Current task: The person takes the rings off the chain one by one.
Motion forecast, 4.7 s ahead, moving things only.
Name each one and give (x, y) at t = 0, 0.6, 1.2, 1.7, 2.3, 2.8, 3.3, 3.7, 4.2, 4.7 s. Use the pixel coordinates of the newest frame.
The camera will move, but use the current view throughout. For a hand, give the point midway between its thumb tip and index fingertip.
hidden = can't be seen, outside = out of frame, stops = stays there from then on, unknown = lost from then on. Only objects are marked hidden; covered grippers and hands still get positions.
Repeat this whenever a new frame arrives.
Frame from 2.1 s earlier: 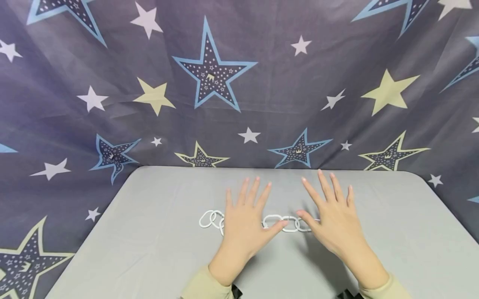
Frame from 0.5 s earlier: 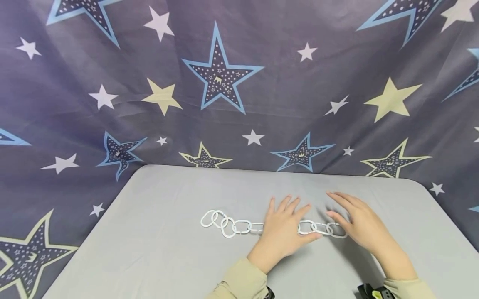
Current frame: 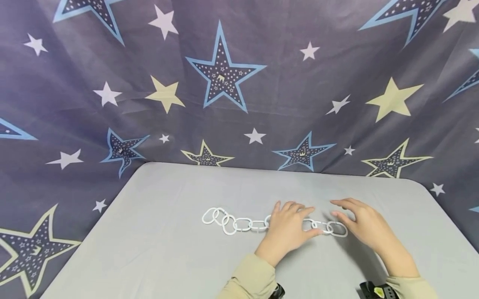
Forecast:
white plastic ring chain: (259, 225) (259, 225) (259, 225) (260, 220) (262, 221) (264, 221) (266, 220) stops
left hand: (313, 218) (315, 215) (310, 220) (314, 227) (314, 228) (313, 227) (313, 229) (311, 225) (315, 220) (312, 215)
right hand: (326, 206) (336, 215) (334, 224) (334, 227) (335, 226) (335, 225) (333, 224) (331, 222) stops

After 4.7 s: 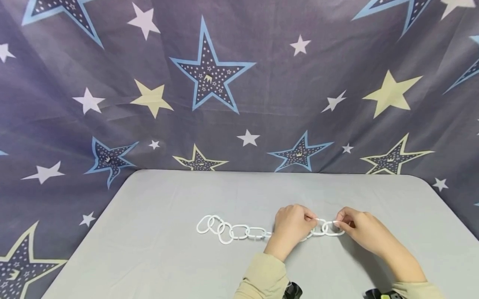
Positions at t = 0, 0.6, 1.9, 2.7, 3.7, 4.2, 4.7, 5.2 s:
white plastic C-ring: (333, 228) (333, 226) (333, 225) (330, 227) (331, 228) (332, 226) (338, 217) (343, 210)
white plastic C-ring: (317, 227) (323, 226) (326, 228) stops
right hand: (330, 223) (329, 219) (327, 217) (326, 216) (328, 218) (326, 215) (334, 209) (342, 202)

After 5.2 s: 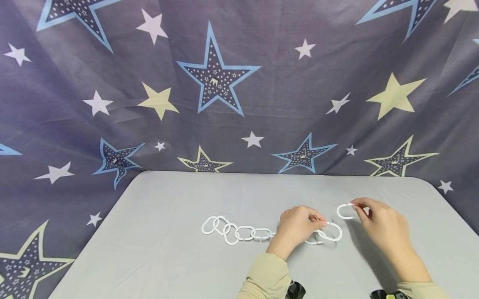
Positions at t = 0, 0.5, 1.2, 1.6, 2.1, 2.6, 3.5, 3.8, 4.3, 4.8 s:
white plastic ring chain: (262, 233) (260, 235) (261, 235) (261, 235) (261, 234) (261, 234) (260, 234) (259, 234) (255, 233) (248, 233)
white plastic C-ring: (331, 232) (330, 231) (330, 229) (331, 231) (330, 229) (330, 228) (328, 224) (325, 223) (319, 218) (316, 214)
left hand: (321, 222) (320, 221) (321, 219) (321, 220) (321, 219) (320, 219) (319, 215) (316, 213) (310, 209) (306, 206)
right hand: (347, 204) (355, 202) (350, 199) (347, 199) (345, 199) (344, 198) (339, 208) (339, 211) (324, 220) (307, 224)

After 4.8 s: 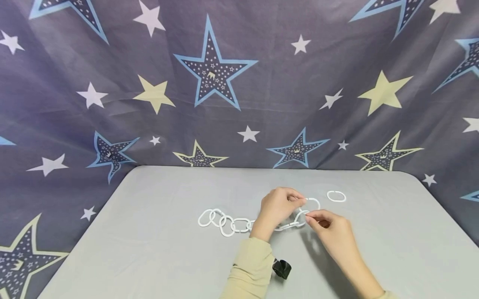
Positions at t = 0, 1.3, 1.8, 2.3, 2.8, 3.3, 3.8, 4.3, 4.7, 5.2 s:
white plastic ring chain: (244, 225) (244, 225) (247, 228) (250, 231) (250, 230) (273, 233) (271, 233) (265, 233) stops
white plastic C-ring: (310, 206) (310, 205) (309, 203) (310, 203) (307, 203) (306, 206) (305, 205) (297, 205) (295, 205) (291, 204)
left hand: (300, 199) (300, 198) (299, 195) (300, 195) (297, 194) (297, 198) (296, 196) (290, 195) (288, 195) (284, 195)
right hand: (301, 216) (291, 218) (295, 216) stops

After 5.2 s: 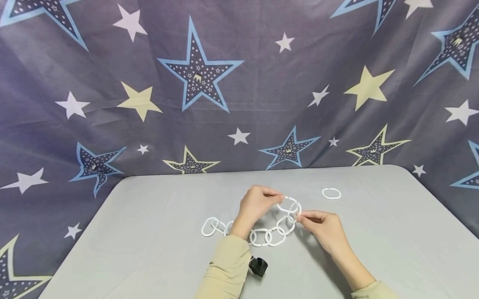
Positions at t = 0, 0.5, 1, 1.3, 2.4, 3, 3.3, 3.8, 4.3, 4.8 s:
white plastic C-ring: (287, 204) (285, 207) (285, 211) (283, 214) (281, 218) (277, 216) (277, 215) (277, 205) (279, 194) (280, 191)
left hand: (278, 196) (279, 198) (279, 203) (278, 204) (277, 207) (275, 206) (275, 205) (271, 194) (270, 184) (272, 181)

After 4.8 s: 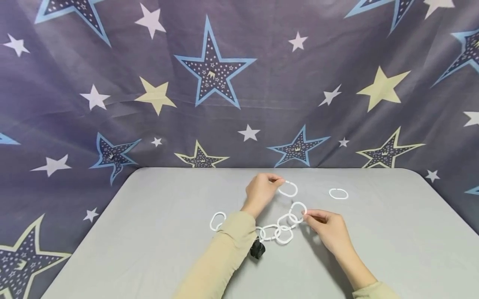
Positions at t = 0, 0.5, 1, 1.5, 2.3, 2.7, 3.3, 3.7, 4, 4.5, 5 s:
white plastic ring chain: (269, 233) (271, 232) (274, 232) (283, 231) (270, 233) stops
white plastic C-ring: (287, 189) (288, 188) (296, 186) (303, 190) stops
left hand: (279, 178) (280, 179) (286, 181) (293, 185) (291, 179) (287, 182) (280, 207) (281, 214) (281, 217) (283, 216) (283, 211)

